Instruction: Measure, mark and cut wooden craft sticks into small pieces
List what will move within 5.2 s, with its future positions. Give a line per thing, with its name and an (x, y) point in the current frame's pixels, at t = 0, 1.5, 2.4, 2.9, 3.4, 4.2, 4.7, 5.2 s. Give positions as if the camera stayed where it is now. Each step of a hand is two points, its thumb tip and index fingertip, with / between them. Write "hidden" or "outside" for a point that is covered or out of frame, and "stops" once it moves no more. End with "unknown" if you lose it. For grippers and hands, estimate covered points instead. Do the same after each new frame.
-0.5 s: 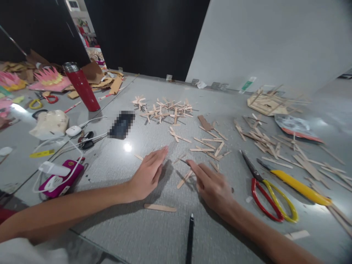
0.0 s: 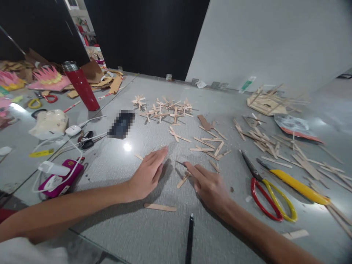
slim craft knife: (183, 164) (181, 165) (181, 165) (186, 160) (184, 180) (182, 177) (177, 178) (176, 175)
marked wooden craft stick: (176, 161) (175, 162) (175, 161) (177, 153) (175, 162) (174, 162) (171, 165) (172, 164)
left hand: (161, 165)/(170, 147) (158, 168)/(177, 155) (155, 165)/(169, 149) (165, 167)/(168, 152) (168, 174)/(169, 184) (165, 171)/(164, 180) stops
right hand: (199, 172)/(184, 164) (195, 174)/(179, 164) (199, 173)/(181, 164) (195, 169)/(182, 161) (181, 187)/(178, 175) (180, 179)/(172, 174) (174, 179)/(169, 187) (174, 177)/(170, 182)

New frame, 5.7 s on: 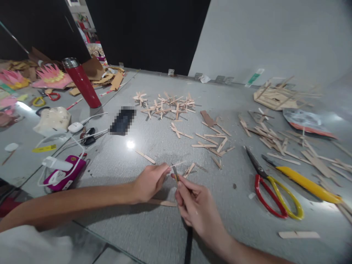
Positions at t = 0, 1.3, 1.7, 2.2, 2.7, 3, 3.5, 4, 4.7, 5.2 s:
slim craft knife: (177, 177) (181, 181) (178, 173) (176, 173) (173, 179) (185, 162) (168, 194) (185, 176) (189, 160) (188, 163)
marked wooden craft stick: (176, 165) (182, 166) (172, 160) (164, 152) (163, 152) (162, 150) (170, 156) (170, 154) (166, 149) (166, 150)
wooden craft stick: (188, 172) (188, 172) (188, 172) (188, 172) (188, 172) (188, 172) (165, 196) (168, 194) stops
left hand: (169, 171)/(165, 180) (170, 173)/(173, 182) (167, 166)/(164, 174) (161, 158)/(159, 167) (160, 159)/(158, 168) (158, 156)/(156, 166) (164, 165)/(162, 172) (164, 162)/(162, 170) (160, 150)/(161, 163) (161, 155)/(161, 165)
right hand: (173, 176)/(168, 182) (178, 186)/(168, 185) (174, 171)/(174, 180) (175, 178)/(174, 183) (170, 190)/(173, 196) (188, 171)/(187, 170) (176, 180)/(168, 181) (184, 181)/(175, 177) (191, 170)/(183, 169) (195, 173)/(188, 174)

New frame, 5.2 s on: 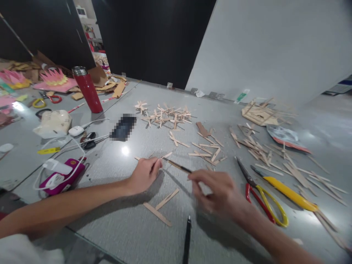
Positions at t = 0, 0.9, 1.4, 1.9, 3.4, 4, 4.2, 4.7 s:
slim craft knife: (186, 170) (182, 181) (183, 171) (179, 182) (178, 182) (191, 186) (190, 183) (173, 184)
marked wooden craft stick: (164, 157) (170, 160) (173, 167) (174, 182) (173, 171) (183, 180) (182, 177) (168, 166)
left hand: (160, 161)/(159, 172) (163, 163)/(163, 174) (168, 168)/(169, 170) (172, 171)/(179, 173) (182, 187)/(177, 198) (176, 193)/(169, 206) (177, 188)/(171, 199) (173, 175)/(168, 185)
right hand: (193, 180)/(186, 181) (176, 182)/(182, 180) (179, 174)/(180, 185) (179, 185)/(186, 202) (180, 189)/(183, 208) (192, 190)/(197, 202) (189, 185)/(193, 198) (173, 189)/(170, 197)

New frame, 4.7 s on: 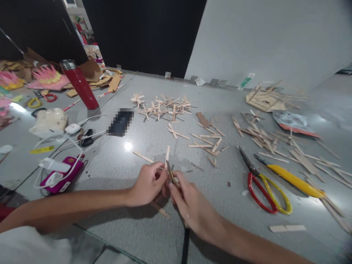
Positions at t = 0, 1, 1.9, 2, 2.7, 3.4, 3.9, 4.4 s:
slim craft knife: (172, 177) (181, 179) (188, 179) (196, 173) (194, 173) (197, 168) stops
marked wooden craft stick: (167, 159) (159, 156) (159, 160) (162, 161) (157, 153) (174, 181) (175, 168) (142, 161)
black pen: (186, 240) (186, 240) (185, 225) (188, 221) (192, 218) stops
left hand: (171, 168)/(167, 178) (166, 162)/(160, 174) (165, 168)/(160, 178) (163, 170)/(156, 183) (161, 169)/(154, 185) (177, 193)/(177, 194) (168, 179)/(173, 180) (168, 165)/(172, 165)
right hand: (171, 182)/(170, 189) (186, 184)/(181, 182) (188, 194)/(187, 199) (192, 187)/(192, 191) (194, 186)/(193, 188) (191, 183)/(184, 181) (197, 180)/(191, 166) (198, 174)/(197, 172)

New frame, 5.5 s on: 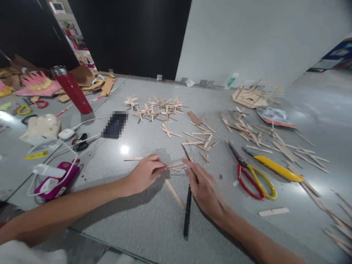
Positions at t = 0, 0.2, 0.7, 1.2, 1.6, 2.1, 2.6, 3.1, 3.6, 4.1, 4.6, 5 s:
slim craft knife: (189, 157) (182, 165) (177, 169) (178, 172) (176, 173) (176, 174) (174, 172) stops
wooden craft stick: (174, 166) (168, 162) (162, 155) (167, 163) stops
black pen: (188, 210) (188, 210) (189, 218) (181, 213) stops
narrow wooden craft stick: hidden hidden hidden (140, 155) (139, 155) (133, 160) (133, 155) stops
left hand: (168, 166)/(168, 170) (163, 162)/(163, 168) (160, 158)/(161, 162) (164, 165)/(162, 171) (163, 165)/(161, 171) (163, 164)/(160, 169) (159, 166)/(155, 170) (157, 166)/(155, 171) (159, 167)/(155, 171) (161, 167)/(156, 172) (160, 167)/(155, 173) (157, 168)/(157, 173)
right hand: (188, 170)/(181, 163) (188, 175)/(180, 159) (184, 179)/(176, 164) (184, 180)/(176, 168) (181, 179)/(173, 167) (182, 180)/(174, 169) (183, 181)/(174, 170) (181, 181)/(171, 169) (179, 182)/(171, 169) (183, 183)/(171, 168) stops

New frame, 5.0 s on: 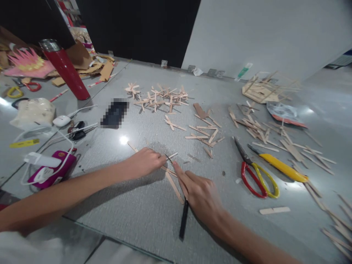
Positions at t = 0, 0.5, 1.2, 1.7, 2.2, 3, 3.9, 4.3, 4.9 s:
right hand: (184, 177)/(172, 164) (186, 180)/(173, 166) (186, 179)/(174, 166) (186, 175)/(173, 163) (185, 179)/(173, 166) (188, 183)/(175, 166) (189, 186)/(174, 166) (183, 176)/(171, 161) (189, 184)/(175, 170)

